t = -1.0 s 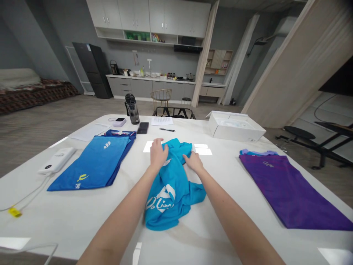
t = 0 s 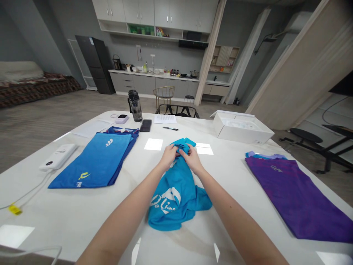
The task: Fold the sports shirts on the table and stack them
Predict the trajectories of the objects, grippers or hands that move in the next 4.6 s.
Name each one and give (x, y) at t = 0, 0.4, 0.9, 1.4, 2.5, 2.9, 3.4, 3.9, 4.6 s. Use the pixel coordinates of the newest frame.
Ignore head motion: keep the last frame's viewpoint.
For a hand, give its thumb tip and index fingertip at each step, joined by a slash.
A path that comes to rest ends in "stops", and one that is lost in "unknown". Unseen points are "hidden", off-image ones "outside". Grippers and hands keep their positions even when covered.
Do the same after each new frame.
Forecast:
turquoise sports shirt with white print: (178, 185) (184, 177) (181, 176) (181, 175) (182, 177) (182, 172) (182, 170) (182, 167) (183, 157)
left hand: (179, 147)/(182, 147) (147, 134)/(150, 134) (164, 151)/(165, 147) (170, 159)/(167, 151) (176, 147)/(174, 146) (171, 134)/(166, 132) (171, 131)/(169, 128) (166, 143)/(160, 139) (192, 174)/(197, 169)
right hand: (180, 150)/(183, 144) (204, 147)/(204, 145) (183, 149)/(187, 143) (208, 144)/(207, 144) (197, 143)/(197, 143) (196, 133)/(197, 134) (195, 130)/(197, 129) (208, 148)/(211, 145) (196, 160)/(195, 159)

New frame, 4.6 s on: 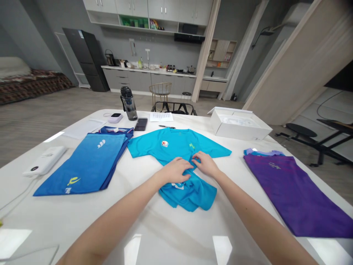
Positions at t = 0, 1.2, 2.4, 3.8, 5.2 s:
turquoise sports shirt with white print: (180, 157) (171, 168) (174, 177) (181, 197) (179, 190)
left hand: (189, 175)/(195, 169) (159, 208)/(162, 206) (144, 230)/(156, 216) (138, 244)/(133, 244) (165, 138)/(163, 136)
right hand: (193, 160)/(192, 159) (178, 202)/(177, 201) (197, 208)/(187, 204) (230, 256)/(236, 262) (194, 140)/(198, 139)

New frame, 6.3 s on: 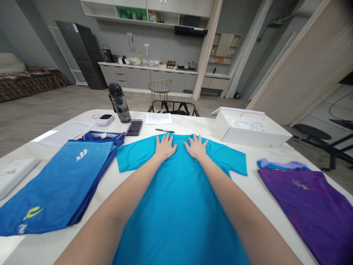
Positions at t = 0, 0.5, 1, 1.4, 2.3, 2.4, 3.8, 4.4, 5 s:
turquoise sports shirt with white print: (181, 193) (181, 197) (182, 202) (182, 203) (183, 215) (185, 230) (191, 205) (189, 198) (189, 211)
left hand: (177, 144)/(173, 136) (177, 144)/(175, 136) (161, 145)/(155, 139) (178, 158)/(176, 148) (183, 251)/(184, 217) outside/(186, 253) (198, 149)/(197, 144) (203, 140)/(203, 140) unknown
right hand: (184, 142)/(188, 137) (186, 142)/(188, 137) (208, 148)/(214, 144) (186, 156)/(189, 147) (184, 243)/(183, 212) outside/(183, 245) (222, 154)/(222, 150) (239, 154)/(240, 154) (185, 140)/(186, 142)

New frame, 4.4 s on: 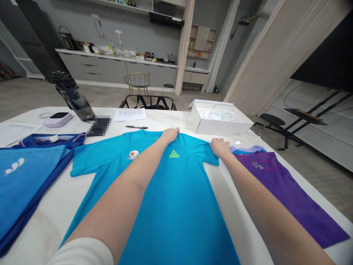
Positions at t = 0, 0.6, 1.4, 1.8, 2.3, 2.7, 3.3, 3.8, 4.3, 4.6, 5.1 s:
turquoise sports shirt with white print: (165, 193) (155, 209) (147, 200) (144, 200) (141, 214) (134, 235) (123, 241) outside outside outside (113, 257)
right hand: (211, 143)/(212, 143) (150, 134)/(152, 137) (173, 128)/(174, 127) (169, 132)/(170, 131) (160, 161)/(161, 155) (168, 213)/(167, 204) outside outside outside outside outside

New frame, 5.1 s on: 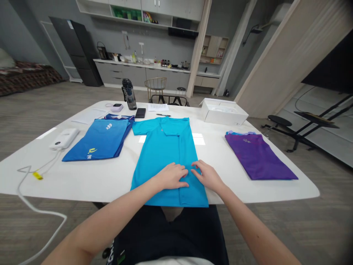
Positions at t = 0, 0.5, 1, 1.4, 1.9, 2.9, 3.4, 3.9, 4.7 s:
turquoise sports shirt with white print: (167, 158) (166, 163) (165, 155) (164, 153) (168, 151) (171, 153) (177, 154) (177, 155) (176, 163)
left hand: (188, 184)/(184, 176) (147, 127)/(148, 127) (139, 120)/(139, 121) (138, 123)/(138, 123) (166, 111)/(166, 115) (164, 117)/(164, 117) (170, 117)/(169, 115) (171, 125)/(170, 122) (171, 147)/(173, 142)
right hand: (192, 170)/(191, 168) (168, 134)/(168, 136) (154, 120)/(153, 118) (154, 118)/(154, 119) (166, 115)/(165, 115) (177, 123)/(179, 125) (188, 123)/(189, 122) (188, 122)/(187, 121) (177, 142)/(175, 139)

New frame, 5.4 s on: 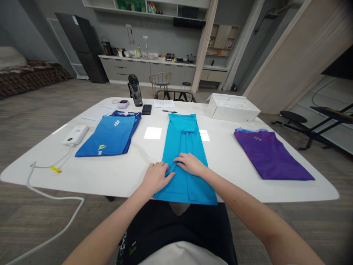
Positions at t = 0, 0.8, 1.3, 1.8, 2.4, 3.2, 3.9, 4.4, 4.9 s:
turquoise sports shirt with white print: (185, 153) (186, 155) (187, 155) (187, 155) (185, 140) (185, 135) (184, 131) stops
left hand: (173, 172)/(168, 171) (186, 194)/(188, 193) (171, 176)/(176, 181) (163, 183)/(173, 189) (173, 139)/(173, 139) (179, 129)/(177, 129) (176, 115)/(175, 115) (172, 114)/(172, 111) (183, 118)/(182, 116)
right hand: (177, 164)/(174, 162) (188, 172)/(184, 174) (192, 172)/(187, 175) (212, 181)/(207, 181) (201, 144)/(203, 147) (197, 133)/(199, 133) (196, 119)/(196, 120) (195, 115)/(195, 117) (185, 117)/(184, 115)

